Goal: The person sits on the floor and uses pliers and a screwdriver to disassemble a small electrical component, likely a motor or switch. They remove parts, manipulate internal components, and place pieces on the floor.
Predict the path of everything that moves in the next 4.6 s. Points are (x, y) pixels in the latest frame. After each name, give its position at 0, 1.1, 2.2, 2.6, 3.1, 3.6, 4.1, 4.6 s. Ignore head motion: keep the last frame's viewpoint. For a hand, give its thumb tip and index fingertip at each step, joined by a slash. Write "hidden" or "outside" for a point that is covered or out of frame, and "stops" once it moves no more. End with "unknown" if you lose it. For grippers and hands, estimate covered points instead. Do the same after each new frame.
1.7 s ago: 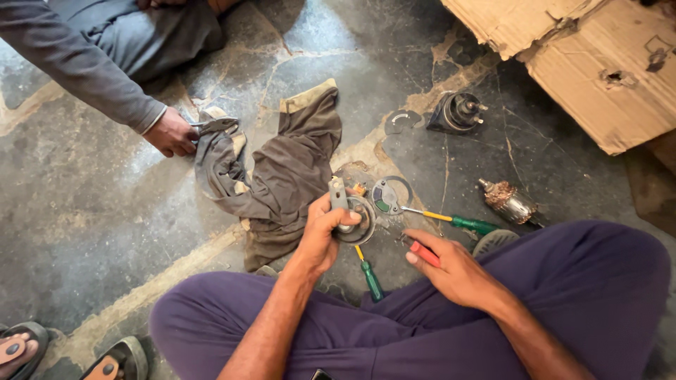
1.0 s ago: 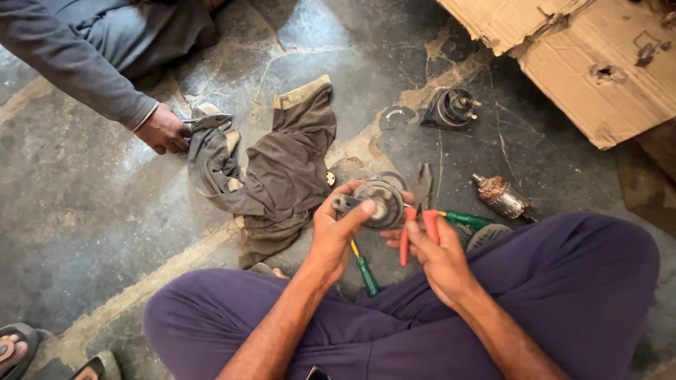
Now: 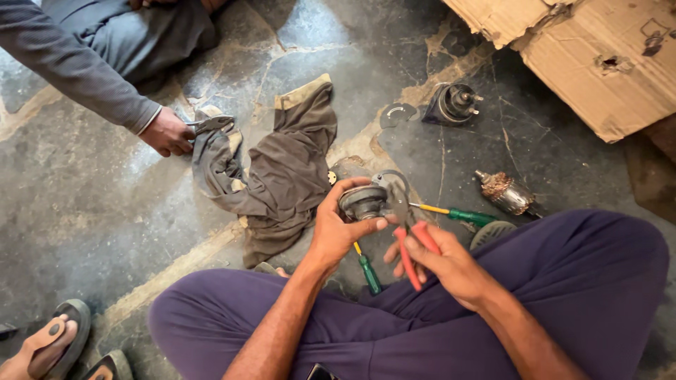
red-handled pliers: (409, 232) (414, 252) (434, 277) (414, 274) (414, 282) (423, 281) (450, 247) (424, 214)
round metal housing with bracket: (363, 204) (363, 211) (377, 222) (371, 218) (371, 229) (374, 235) (365, 214) (358, 206)
left hand: (383, 225)/(368, 186) (381, 234)/(374, 197) (388, 248)/(389, 212) (384, 240)/(382, 208) (375, 248)/(386, 218) (369, 253)/(388, 227) (381, 236)/(376, 205) (366, 214)/(359, 191)
right hand: (410, 238)/(394, 229) (415, 257)/(401, 261) (428, 275)/(408, 283) (409, 278)/(383, 276) (416, 286)/(385, 286) (419, 293)/(422, 318) (443, 247)/(424, 252) (427, 225)/(430, 199)

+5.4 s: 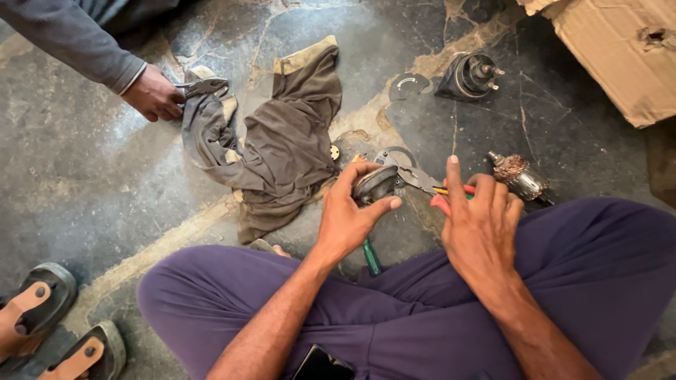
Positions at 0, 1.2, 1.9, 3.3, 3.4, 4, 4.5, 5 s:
red-handled pliers: (436, 192) (427, 217) (431, 204) (446, 194) (450, 191) (437, 203) (441, 203) (434, 226)
round metal housing with bracket: (375, 185) (360, 200) (363, 188) (358, 187) (360, 187) (371, 183) (383, 193) (371, 200)
left hand: (398, 203)/(378, 169) (367, 227)/(371, 194) (378, 204)/(375, 181) (364, 199)/(367, 174) (364, 197)/(368, 174) (386, 202)/(373, 167) (401, 217)/(396, 173) (375, 223)/(388, 183)
right hand: (441, 204)/(450, 162) (433, 221)/(439, 206) (439, 210)/(436, 175) (447, 207)/(445, 177) (449, 202)/(453, 175) (446, 213)/(448, 171) (445, 217)/(451, 178) (436, 226)/(436, 200)

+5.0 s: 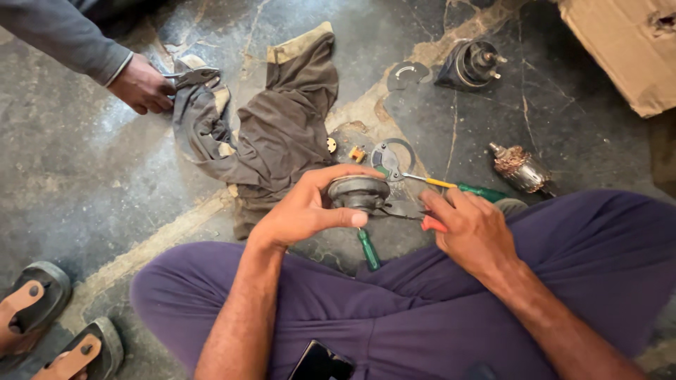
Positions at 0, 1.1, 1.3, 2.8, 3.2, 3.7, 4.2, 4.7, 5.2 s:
red-handled pliers: (423, 218) (441, 204) (441, 204) (434, 176) (446, 191) (478, 206) (425, 228) (404, 211) (423, 207)
round metal housing with bracket: (358, 194) (372, 182) (376, 180) (355, 160) (358, 160) (362, 166) stops
left hand: (363, 218)/(375, 176) (340, 164)/(366, 163) (346, 165)/(366, 163) (353, 184)/(338, 127) (349, 186)/(335, 125) (351, 186)/(322, 123) (354, 183)/(318, 119) stops
right hand: (425, 218)/(424, 193) (384, 209)/(399, 173) (390, 205)/(404, 176) (427, 195)/(442, 156) (429, 203)/(451, 155) (435, 217)/(449, 165) (419, 236)/(403, 215) (412, 215)/(400, 207) (426, 221)/(412, 217)

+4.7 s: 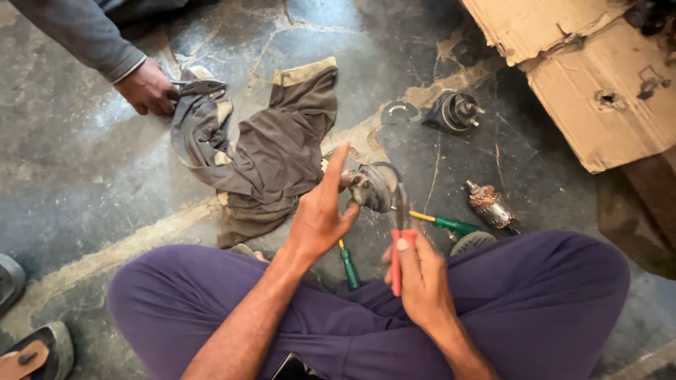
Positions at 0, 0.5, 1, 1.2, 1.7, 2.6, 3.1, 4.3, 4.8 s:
red-handled pliers: (401, 234) (420, 232) (436, 225) (464, 227) (513, 255) (548, 279) (430, 236) (427, 223) (444, 222)
round metal housing with bracket: (372, 189) (372, 188) (377, 193) (379, 199) (380, 211) (382, 208) (379, 207) (378, 203) (368, 190)
left hand: (356, 204)/(340, 141) (354, 201)/(342, 142) (351, 206)/(350, 152) (356, 206)/(353, 146) (356, 216)/(352, 148) (357, 212)/(347, 141) (355, 209)/(344, 138) (353, 206)/(339, 134) (351, 203)/(331, 131)
right hand: (411, 238)/(398, 230) (426, 244)/(410, 240) (430, 241)/(421, 228) (458, 236)/(489, 204) (489, 239)/(518, 225) (487, 228)/(509, 221) (461, 236)/(466, 217) (464, 221)/(466, 197) (460, 213)/(470, 197)

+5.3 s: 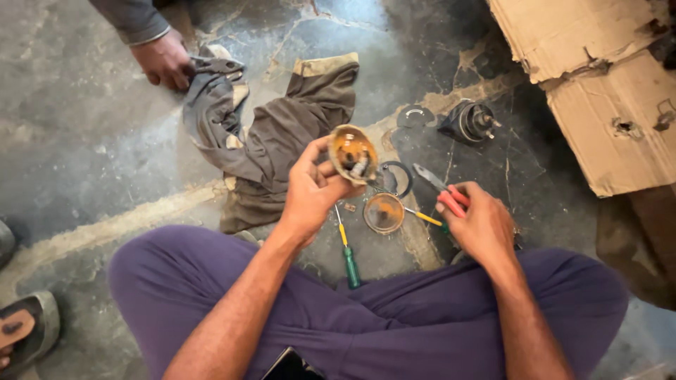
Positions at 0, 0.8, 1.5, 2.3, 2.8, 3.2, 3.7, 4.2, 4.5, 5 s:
red-handled pliers: (444, 191) (422, 196) (456, 199) stops
round metal housing with bracket: (353, 155) (340, 155) (349, 149) (386, 177) (344, 146) (345, 152) (356, 167) (359, 162) (355, 149) (353, 142)
rusty metal disc: (383, 213) (383, 213) (383, 213) (383, 213) (383, 213) (381, 211) (400, 204) (424, 179) (417, 182) (400, 183)
left hand: (355, 178)/(345, 136) (352, 176)/(350, 150) (350, 168)/(346, 123) (381, 189)/(387, 150) (355, 170)/(355, 146) (355, 172)/(350, 152) (354, 189)/(353, 166) (347, 184)/(346, 172) (355, 169)/(342, 166) (372, 179)/(374, 178)
right hand: (438, 206)/(455, 190) (421, 211)/(441, 183) (424, 193)/(439, 166) (398, 206)/(405, 199) (410, 199)/(413, 185) (387, 222)/(384, 204) (400, 210)/(404, 196) (426, 187)/(433, 175) (416, 193)/(422, 179) (408, 198)/(423, 170)

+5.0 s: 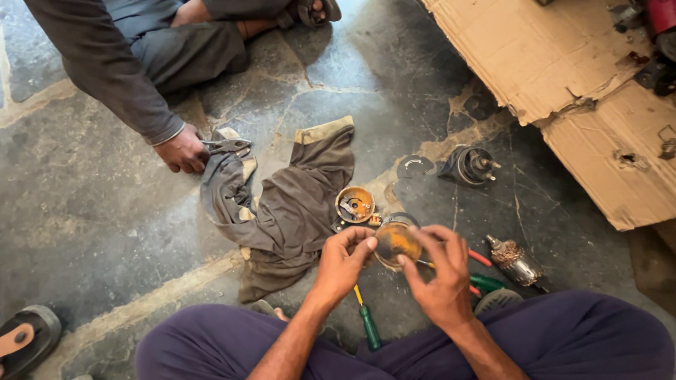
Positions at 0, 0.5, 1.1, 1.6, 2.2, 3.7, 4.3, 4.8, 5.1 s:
red-handled pliers: (471, 253) (471, 253) (471, 253) (471, 253) (471, 253) (471, 253) (437, 257) (447, 245) (458, 234)
rusty metal disc: (397, 245) (391, 251) (394, 259) (394, 242) (387, 268) (432, 276) (421, 185) stops
thin metal ring: hidden hidden hidden hidden hidden (373, 246) (383, 251) (401, 236) (401, 236)
left hand: (374, 240)/(377, 237) (380, 243)/(385, 237) (377, 247)/(394, 244) (378, 243)/(384, 233) (376, 245)/(392, 245) (351, 231)/(356, 224) (361, 239)/(372, 229) (381, 253)/(372, 243) (381, 253)/(372, 249)
right hand: (408, 260)/(417, 232) (414, 250)/(408, 236) (422, 255)/(411, 248) (401, 264)/(411, 243) (393, 277)/(392, 266) (435, 273)/(439, 267) (441, 288)/(449, 240) (453, 257)/(455, 233) (461, 247)/(445, 233)

